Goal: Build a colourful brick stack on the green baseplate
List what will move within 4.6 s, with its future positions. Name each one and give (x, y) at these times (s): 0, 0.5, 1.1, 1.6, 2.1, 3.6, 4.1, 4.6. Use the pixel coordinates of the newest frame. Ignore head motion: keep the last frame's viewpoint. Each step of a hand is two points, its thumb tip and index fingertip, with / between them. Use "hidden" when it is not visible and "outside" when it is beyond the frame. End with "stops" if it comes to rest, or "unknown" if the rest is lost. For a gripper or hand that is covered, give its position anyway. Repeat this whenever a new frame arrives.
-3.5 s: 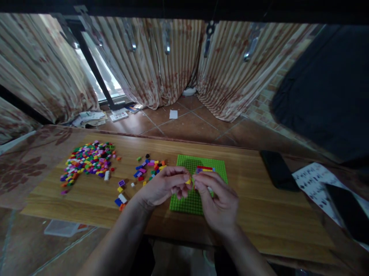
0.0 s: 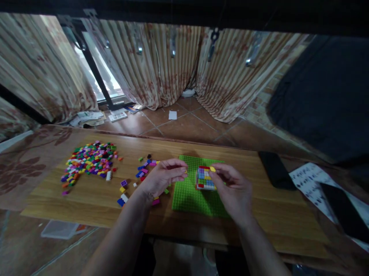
small yellow brick: (212, 169) (223, 172) (221, 182) (217, 186) (217, 184) (199, 181) stops
left hand: (187, 171)/(186, 167) (197, 176)/(196, 175) (195, 175)/(195, 174) (194, 175)/(195, 174) (195, 175)/(195, 174) (199, 182)/(198, 184) stops
right hand: (211, 172)/(211, 167) (225, 175)/(222, 171) (221, 185)/(220, 182) (216, 188)/(216, 186) (218, 187)/(215, 184) (200, 184)/(199, 184) stops

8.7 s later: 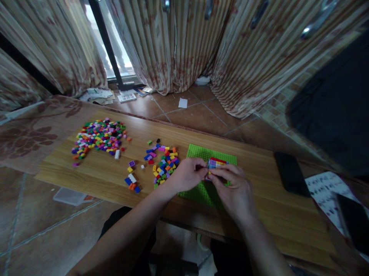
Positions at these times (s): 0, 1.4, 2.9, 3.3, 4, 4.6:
small yellow brick: (210, 173) (215, 172) (214, 171) (221, 168) (230, 169) hidden
left hand: (207, 171)/(207, 178) (216, 171)/(213, 176) (213, 171)/(211, 175) (213, 171)/(210, 176) (211, 165)/(209, 173) (210, 170)/(209, 176)
right hand: (212, 174)/(208, 173) (218, 173)/(216, 171) (219, 173)/(213, 168) (222, 171)/(218, 169) (232, 169)/(231, 165) (212, 172)/(211, 171)

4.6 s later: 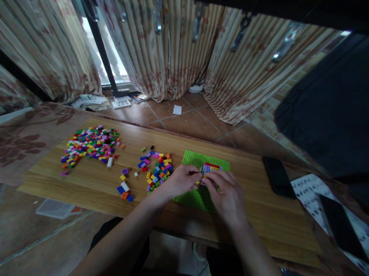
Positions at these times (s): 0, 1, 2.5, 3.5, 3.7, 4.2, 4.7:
left hand: (203, 176)/(202, 182) (204, 175)/(203, 182) (207, 178)/(205, 179) (210, 177)/(206, 177) (210, 176)/(205, 176) (209, 177)/(205, 178) (212, 176)/(204, 178)
right hand: (204, 179)/(204, 177) (206, 181)/(204, 179) (210, 179)/(204, 177) (222, 171)/(222, 165) (216, 172)/(218, 164) (217, 173)/(217, 164) (220, 172)/(217, 165)

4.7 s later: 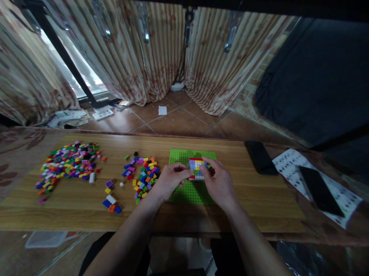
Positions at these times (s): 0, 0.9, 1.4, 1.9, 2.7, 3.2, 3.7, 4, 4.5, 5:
small yellow brick: hidden (187, 169) (189, 171) (198, 168) (194, 173) stops
left hand: (194, 171)/(188, 174) (179, 155)/(194, 158) (190, 169)/(191, 166) (191, 168)/(191, 166) (193, 172)/(192, 173) (193, 172)/(192, 172) (196, 172)/(191, 169) (195, 172)/(190, 168) (183, 162)/(180, 164) (161, 150)/(158, 152)
right hand: (202, 166)/(200, 159) (190, 170)/(186, 168) (189, 174)/(188, 168) (199, 171)/(196, 168) (197, 174)/(194, 171) (195, 174)/(194, 172) (196, 174)/(193, 172) (196, 174)/(193, 172) (223, 160)/(216, 158) (160, 215)/(149, 216)

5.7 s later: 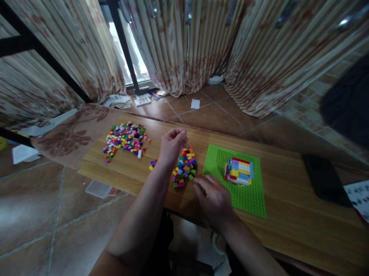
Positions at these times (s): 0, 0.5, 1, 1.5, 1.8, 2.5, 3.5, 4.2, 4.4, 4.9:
small lime green brick: hidden hidden (247, 169) (247, 172) (241, 172) stops
left hand: (189, 132)/(186, 134) (191, 134)/(189, 136) (210, 147)/(208, 148) (217, 152)/(215, 155) (220, 157)/(219, 159) (229, 166)/(229, 166) (226, 158)/(226, 155) (191, 130)/(189, 134) stops
right hand: (196, 184)/(192, 184) (189, 179)/(188, 182) (252, 168)/(248, 167) (250, 172)/(246, 171) (245, 171)/(240, 174) (248, 172)/(242, 173) (257, 167)/(251, 168) (205, 181)/(199, 179) (199, 177)/(194, 172) (192, 175)/(189, 176)

